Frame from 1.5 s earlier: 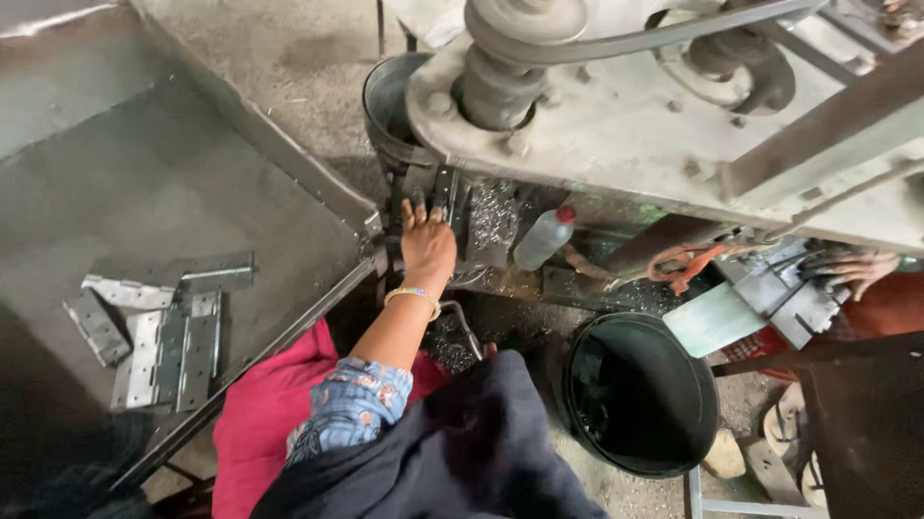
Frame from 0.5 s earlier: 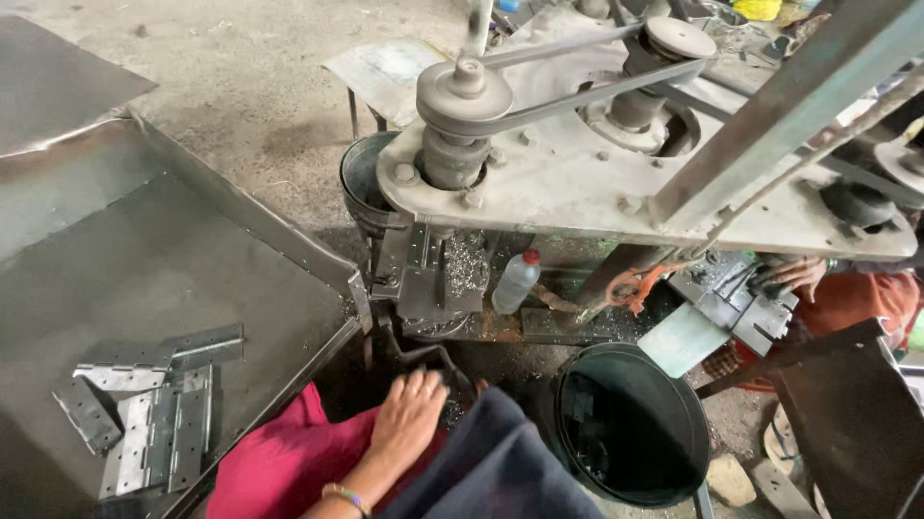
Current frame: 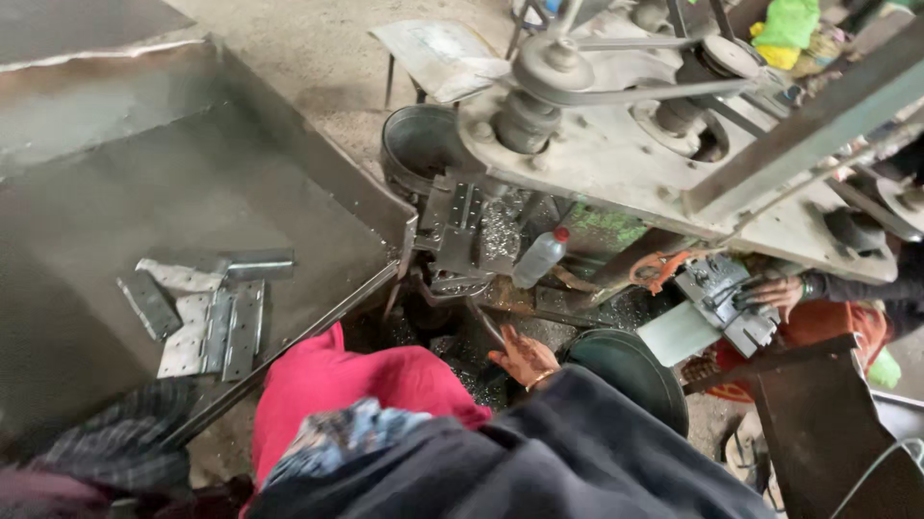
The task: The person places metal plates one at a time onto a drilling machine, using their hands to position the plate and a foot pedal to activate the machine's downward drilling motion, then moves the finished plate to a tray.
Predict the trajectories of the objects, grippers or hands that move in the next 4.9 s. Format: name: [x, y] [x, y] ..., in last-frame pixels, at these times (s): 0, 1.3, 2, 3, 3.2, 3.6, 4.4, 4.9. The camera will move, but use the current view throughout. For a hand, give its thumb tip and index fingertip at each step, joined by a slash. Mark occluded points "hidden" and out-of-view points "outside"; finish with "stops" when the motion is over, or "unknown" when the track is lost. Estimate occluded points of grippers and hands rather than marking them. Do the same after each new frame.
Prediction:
metal machine lever: [488, 329] [483, 327] [476, 310] [472, 300] [473, 301] [472, 304] [476, 310] [472, 363]
open steel hinge plate: [180, 275] [180, 275] [180, 275] [261, 275] [267, 270] [307, 283] [458, 236] [461, 226]
bunch of steel hinge plates: [214, 333] [231, 315] [329, 274] [341, 271] stops
left hand: [380, 364]/[376, 339] [257, 337]/[207, 327] [322, 267]/[302, 255] [272, 296]/[233, 284] [277, 284]/[245, 271] [291, 290]/[277, 279] [441, 293]/[461, 262] [444, 273]/[441, 258]
right hand: [495, 357]/[505, 328] [497, 338]/[489, 333] [491, 316]/[503, 311] [487, 310]/[499, 308] [485, 308]/[496, 308] [477, 306]/[490, 303] [475, 317]/[487, 310] [475, 386]/[482, 376]

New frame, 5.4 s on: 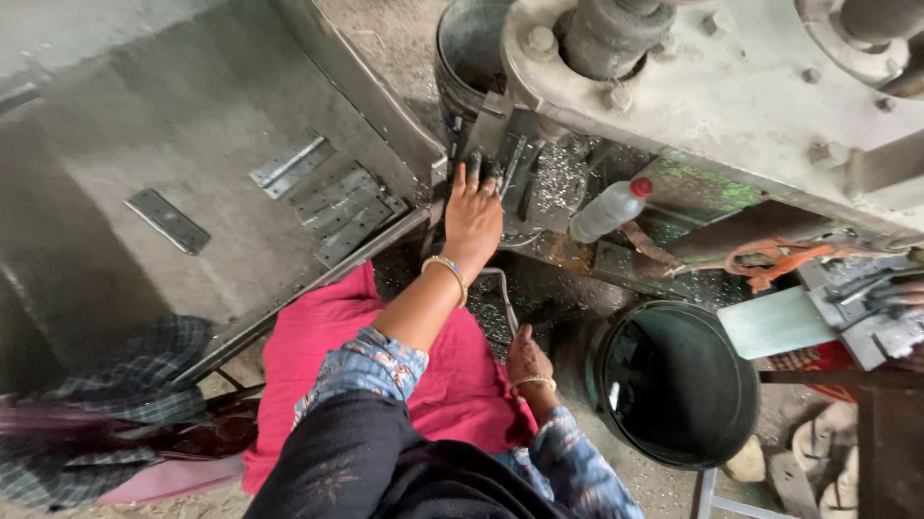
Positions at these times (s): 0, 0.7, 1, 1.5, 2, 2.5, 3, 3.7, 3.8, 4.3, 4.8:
metal machine lever: [510, 311] [497, 317] [512, 310] [521, 279] [519, 278] [506, 304] [512, 309] [520, 319] [521, 319] [525, 282] [528, 268]
open steel hinge plate: [515, 166] [503, 145] [508, 148] [529, 159] [512, 169] [513, 177] [522, 144] [513, 148] [509, 147] [504, 153] [504, 153]
open steel hinge plate: [292, 164] [292, 164] [292, 164] [292, 164] [292, 164] [292, 164] [292, 164] [292, 164] [292, 164] [297, 170] [268, 188]
left hand: [494, 203]/[493, 187] [491, 180]/[491, 164] [499, 184]/[502, 157] [527, 202]/[532, 191] [492, 215]/[490, 205] [491, 216]/[484, 208] [505, 194]/[505, 173] [495, 148]/[493, 115] [517, 186]/[523, 155] [305, 194]/[282, 160] [274, 212]/[254, 197]
right hand: [518, 336]/[524, 338] [512, 337]/[513, 344] [514, 334]/[529, 331] [527, 289]/[543, 277] [533, 311]/[540, 301] [522, 343]/[532, 332] [525, 332]/[527, 341] [532, 336]/[527, 350] [533, 347]/[537, 351] [544, 286]/[560, 279] [548, 268]/[560, 261]

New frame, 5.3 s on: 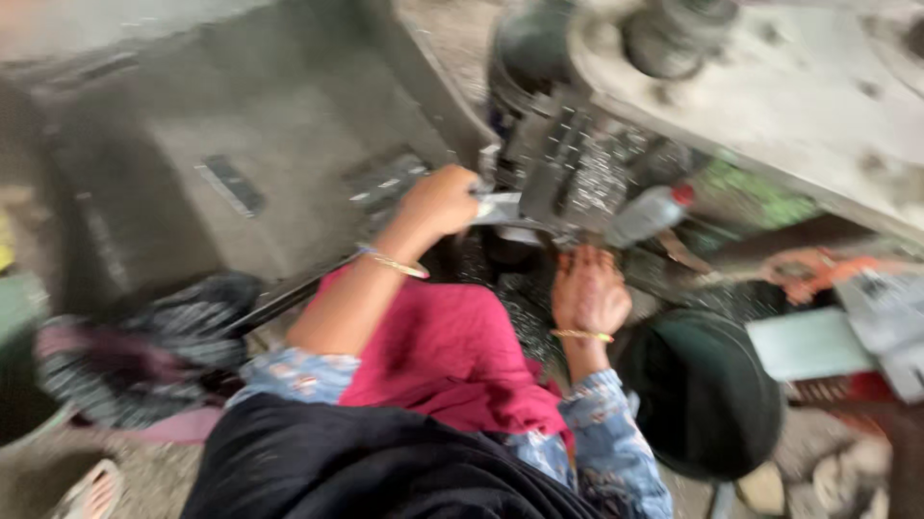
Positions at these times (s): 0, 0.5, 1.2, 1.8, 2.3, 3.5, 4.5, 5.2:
metal machine lever: [557, 245] [548, 301] [543, 302] [561, 291] [547, 307] [597, 281] [613, 263] [558, 312]
open steel hinge plate: [495, 208] [551, 183] [546, 156] [568, 147] [569, 151] [586, 210] [575, 184] [581, 176]
left hand: [474, 209]/[471, 201] [543, 208]/[542, 197] [512, 173]/[507, 182] [559, 191]/[555, 187] [550, 198]/[546, 187] [546, 277]/[557, 237] [558, 221]/[543, 185] [556, 223]/[552, 206]
right hand: [568, 255]/[585, 251] [555, 333]/[568, 322] [541, 363]/[554, 349] [562, 314]/[572, 312] [546, 336]/[564, 323] [605, 287]/[618, 283] [598, 274]/[604, 274] [562, 343]/[571, 334]

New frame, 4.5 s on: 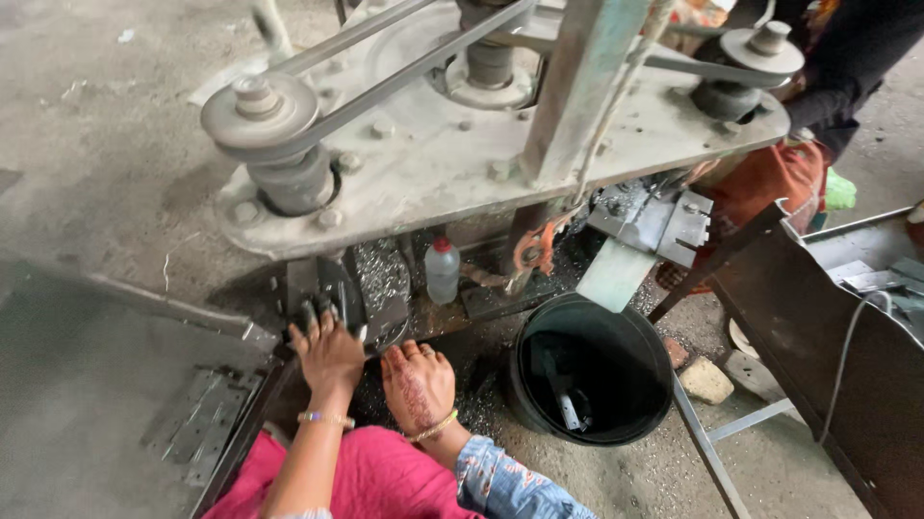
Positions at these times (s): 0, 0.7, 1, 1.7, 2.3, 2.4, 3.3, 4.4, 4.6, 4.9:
metal machine lever: [378, 350] [434, 385] [423, 378] [430, 390] [425, 362] [432, 390] [379, 350] [407, 368] stops
open steel hinge plate: [341, 298] [345, 288] [345, 286] [344, 284] [327, 252] [335, 257] [323, 270] stops
dark steel hinge plate: outside outside outside outside outside outside [89, 453] [272, 439] [320, 447] [344, 437]
left hand: [361, 327]/[332, 308] [361, 330]/[353, 317] [356, 323]/[351, 319] [350, 320]/[344, 305] [353, 303]/[352, 293] [356, 299]/[352, 285] [115, 463]/[89, 466] [313, 446]/[306, 436] [353, 450]/[349, 440] [345, 430]/[350, 420]
right hand: [388, 359]/[394, 355] [455, 406]/[461, 392] [450, 408]/[455, 395] [447, 404]/[458, 397] [453, 398]/[458, 385] [449, 413]/[454, 399] [399, 338]/[411, 332] [344, 467]/[333, 405] [360, 485]/[357, 424] [383, 442]/[367, 393]

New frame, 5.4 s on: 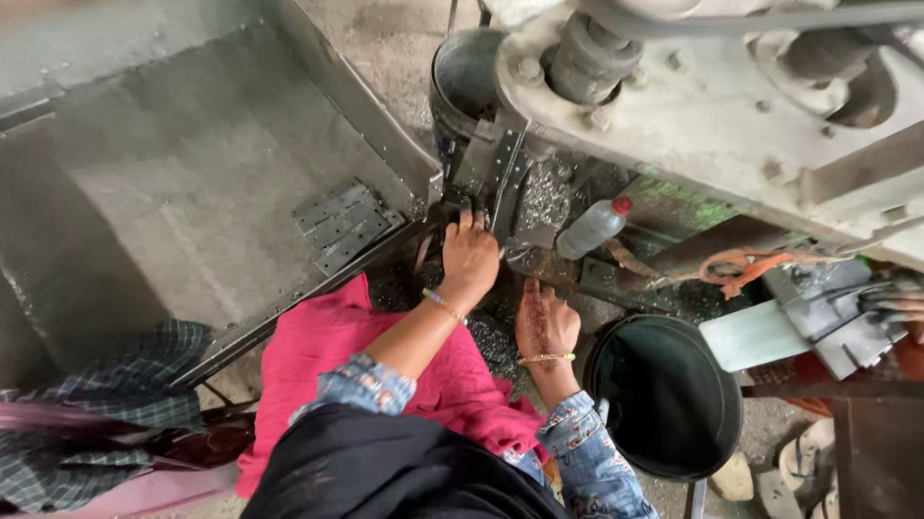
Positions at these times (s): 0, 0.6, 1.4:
metal machine lever: [524, 272] [508, 328] [504, 335]
dark steel hinge plate: [494, 211] [498, 191] [509, 176]
left hand: [487, 244]/[481, 238] [484, 227]/[483, 214] [493, 213]/[491, 197]
right hand: [524, 300]/[533, 292] [516, 357]/[526, 351] [508, 353]/[515, 351]

